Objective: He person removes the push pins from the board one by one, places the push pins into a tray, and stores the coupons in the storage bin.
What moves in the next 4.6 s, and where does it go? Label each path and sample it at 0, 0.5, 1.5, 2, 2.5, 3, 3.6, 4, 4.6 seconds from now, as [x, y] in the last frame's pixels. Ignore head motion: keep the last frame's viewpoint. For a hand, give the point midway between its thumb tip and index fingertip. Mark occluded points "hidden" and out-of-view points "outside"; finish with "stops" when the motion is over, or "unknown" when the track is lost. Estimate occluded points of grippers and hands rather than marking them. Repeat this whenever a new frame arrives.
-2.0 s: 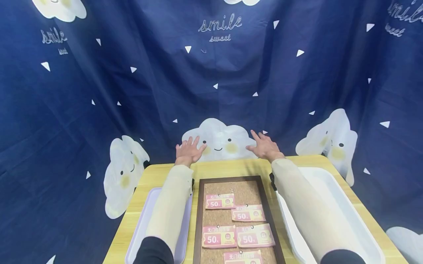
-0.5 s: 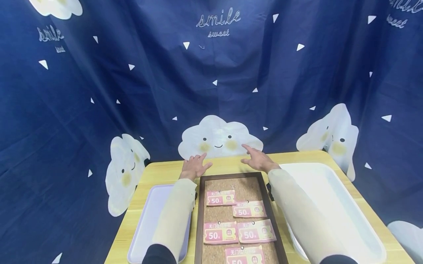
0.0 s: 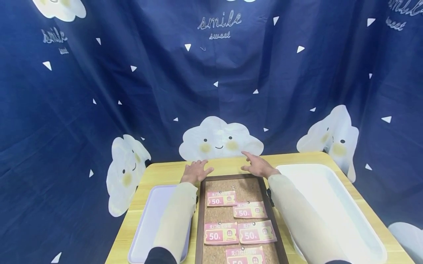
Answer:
left hand: [209, 164] [211, 172] [213, 182] [216, 186] [217, 190] [219, 193] stops
right hand: [240, 160] [239, 167] [235, 180] [232, 186] [230, 191] [228, 194] [228, 196] [228, 197] [229, 201]

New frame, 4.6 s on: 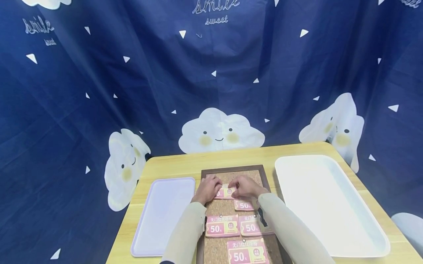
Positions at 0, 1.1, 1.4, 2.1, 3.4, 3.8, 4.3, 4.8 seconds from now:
right hand: [229, 194] [229, 193] [229, 192] [230, 191] [231, 190] [231, 191] [231, 188] [233, 186]

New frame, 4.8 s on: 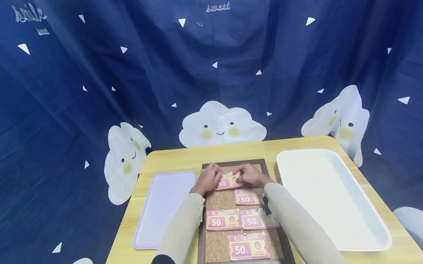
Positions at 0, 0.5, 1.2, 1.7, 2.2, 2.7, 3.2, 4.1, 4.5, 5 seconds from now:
pink and yellow coupon: [228, 181] [231, 177] [238, 170] [243, 168] [248, 164] [256, 162] [264, 161] [276, 161] [279, 161] [285, 161]
left hand: [220, 173] [217, 174] [214, 174] [211, 174] [206, 174] [201, 174] [195, 176] [186, 179] [184, 181] [183, 183]
right hand: [234, 180] [238, 174] [245, 166] [249, 160] [256, 156] [263, 154] [272, 152] [285, 154] [288, 155] [295, 158]

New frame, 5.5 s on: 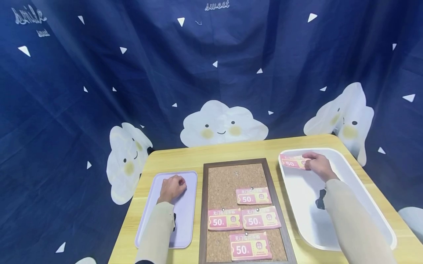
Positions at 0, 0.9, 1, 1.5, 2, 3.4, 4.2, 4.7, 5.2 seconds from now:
pink and yellow coupon: [295, 162] [300, 171] [300, 171] [300, 172] stops
left hand: [182, 186] [180, 186] [180, 186] [181, 186] [180, 181] [195, 175] [207, 174] [214, 175] [218, 176]
right hand: [305, 161] [312, 168] [312, 168] [312, 170] [308, 161] [286, 150] [277, 156] [269, 164] [265, 169]

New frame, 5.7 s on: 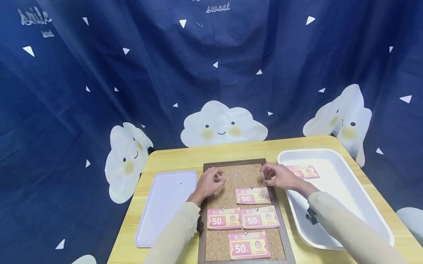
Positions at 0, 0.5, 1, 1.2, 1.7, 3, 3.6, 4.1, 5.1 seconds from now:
left hand: [223, 177] [229, 181] [236, 183] [238, 184] [243, 186] [251, 189] stops
right hand: [262, 179] [260, 187] [258, 191] [257, 192] [254, 191] [257, 190] [257, 195] stops

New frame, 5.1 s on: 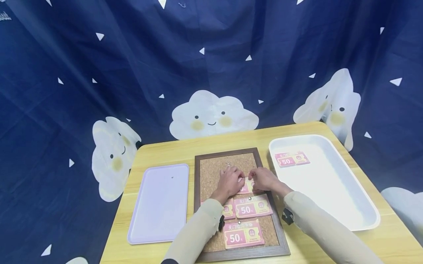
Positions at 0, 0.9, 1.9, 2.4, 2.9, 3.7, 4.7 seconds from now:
pink and yellow coupon: [248, 186] [248, 186] [247, 185] [247, 186] [246, 183] [245, 179] [248, 170]
left hand: [243, 179] [243, 178] [243, 178] [243, 178] [241, 175] [237, 174] [224, 170]
right hand: [252, 185] [252, 184] [252, 185] [252, 185] [250, 182] [250, 175] [255, 163]

